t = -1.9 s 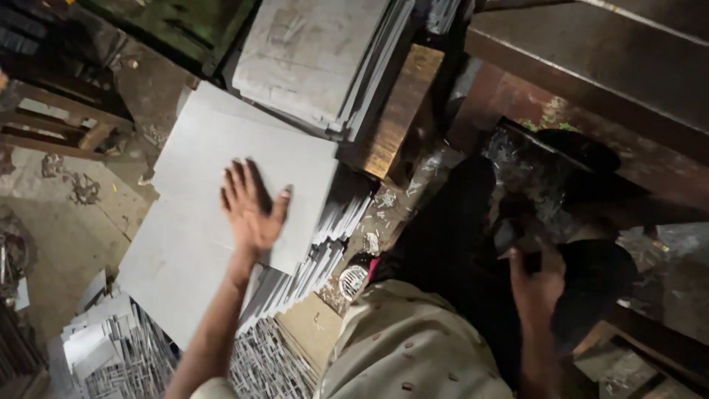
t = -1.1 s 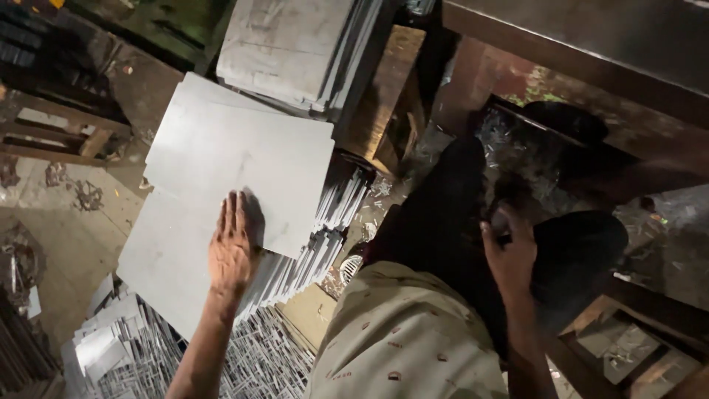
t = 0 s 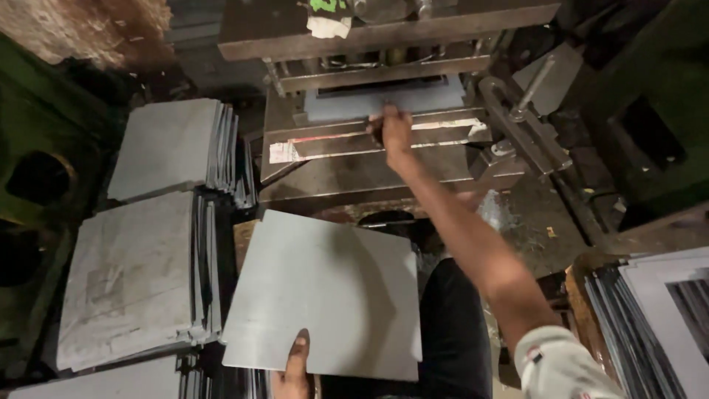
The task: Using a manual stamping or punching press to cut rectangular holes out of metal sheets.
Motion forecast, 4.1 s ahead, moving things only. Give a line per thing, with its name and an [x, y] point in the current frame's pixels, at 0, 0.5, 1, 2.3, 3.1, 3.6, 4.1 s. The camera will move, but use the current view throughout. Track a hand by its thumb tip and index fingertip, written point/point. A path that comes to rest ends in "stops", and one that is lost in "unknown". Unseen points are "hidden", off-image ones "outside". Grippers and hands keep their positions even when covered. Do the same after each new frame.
grey metal sheet: [383, 95] [413, 163] [519, 282] [646, 323] outside outside outside
grey metal sheet: [327, 297] [327, 282] [383, 135] [426, 102] stops
left hand: [302, 342]/[302, 336] [303, 319]/[301, 312] [358, 168]/[361, 179] [418, 236]/[417, 240] [397, 308]/[391, 302] unknown
right hand: [390, 101]/[379, 116] [427, 197]/[418, 203] [524, 352]/[508, 359] [599, 395]/[582, 387] [650, 345]/outside [643, 355]/outside [421, 328]/[424, 315]

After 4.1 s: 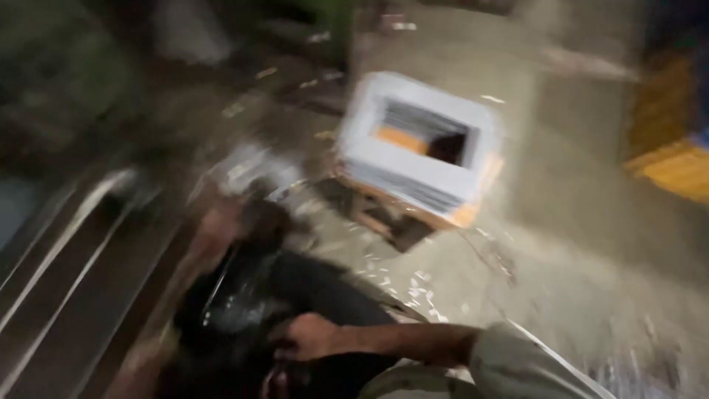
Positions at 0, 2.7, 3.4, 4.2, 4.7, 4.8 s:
grey metal sheet: [11, 211] [13, 273] [291, 252] [298, 263] [391, 138] [429, 87]
right hand: [280, 358]/[273, 343] [96, 295]/[86, 288] [345, 269]/[343, 279] [348, 273]/[346, 273] [427, 182]/[407, 198] [454, 141]/[431, 157]

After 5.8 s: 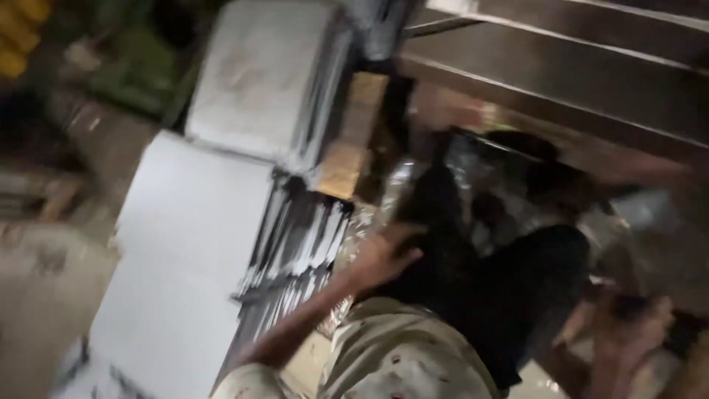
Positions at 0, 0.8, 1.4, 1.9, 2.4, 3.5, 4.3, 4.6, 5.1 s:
grey metal sheet: outside outside outside outside outside [578, 268] outside outside outside
grey metal sheet: [197, 205] [213, 235] [234, 195] [356, 194] [385, 192] outside outside outside hidden
left hand: [417, 254]/[420, 228] [251, 248]/[200, 214] [214, 283]/[198, 245] [305, 245]/[303, 232] [336, 225]/[331, 210] outside [501, 215]/[500, 222] [477, 233]/[475, 221] [452, 263]/[455, 245]
right hand: [610, 283]/[653, 284] [470, 247]/[487, 229] [485, 231]/[496, 221] outside [559, 43]/[524, 61] [571, 335]/[564, 319] outside outside [498, 266]/[490, 271]

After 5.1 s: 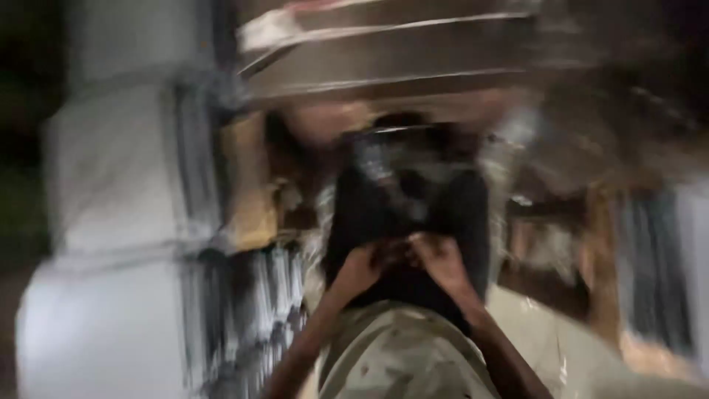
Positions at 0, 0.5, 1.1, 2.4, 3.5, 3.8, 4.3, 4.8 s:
grey metal sheet: hidden hidden hidden outside [520, 224] [483, 237] [590, 247] outside
grey metal sheet: [100, 327] [108, 320] [155, 333] [305, 212] outside outside outside outside
left hand: [383, 255]/[380, 238] [98, 303]/[41, 303] outside/[165, 340] [282, 265]/[279, 259] outside/[323, 10] outside [395, 130]/[401, 135] [398, 214]/[400, 211]
right hand: [420, 239]/[417, 246] [397, 235]/[392, 242] [395, 238]/[408, 247] outside [523, 280]/[512, 269] [503, 282]/[501, 270] [579, 300]/[546, 295] outside/[672, 257]

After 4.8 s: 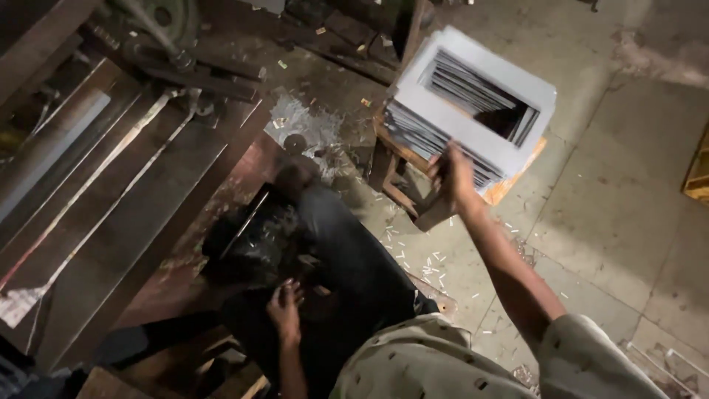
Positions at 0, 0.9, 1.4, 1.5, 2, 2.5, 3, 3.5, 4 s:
grey metal sheet: [476, 100] hidden hidden hidden hidden [395, 127] stops
grey metal sheet: [50, 155] [50, 155] [50, 155] [50, 155] [50, 155] [50, 155] [127, 184] [325, 201] [326, 228]
grey metal sheet: hidden outside outside outside outside outside [122, 390] [47, 196] outside
left hand: [291, 287]/[292, 282] outside outside outside outside outside outside [77, 260]/[118, 266] outside/[18, 211]
right hand: [452, 146]/[435, 164] [301, 302]/[309, 313] [287, 315]/[295, 324] [286, 310]/[298, 318] [266, 256]/[271, 260] [42, 137]/[60, 184] [189, 213]/[176, 209] [368, 235]/[359, 245] [364, 246]/[360, 241]

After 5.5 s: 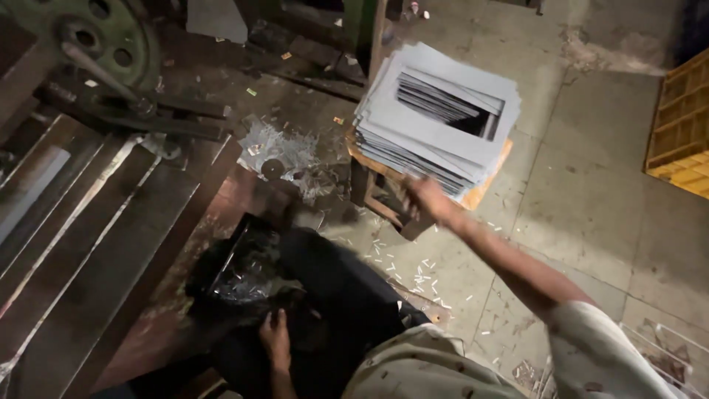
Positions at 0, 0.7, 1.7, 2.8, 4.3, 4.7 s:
grey metal sheet: [443, 105] [429, 107] hidden hidden [380, 122] [380, 122]
grey metal sheet: [31, 183] [31, 183] hidden hidden [293, 209] [319, 225]
left hand: [280, 308]/[280, 308] [278, 311]/[275, 309] outside outside outside/[1, 344] outside
right hand: [418, 161]/[409, 184] [399, 161]/[410, 108] [285, 341]/[273, 319] [234, 341]/[227, 331] [344, 239]/[342, 257] [362, 249]/[360, 253]

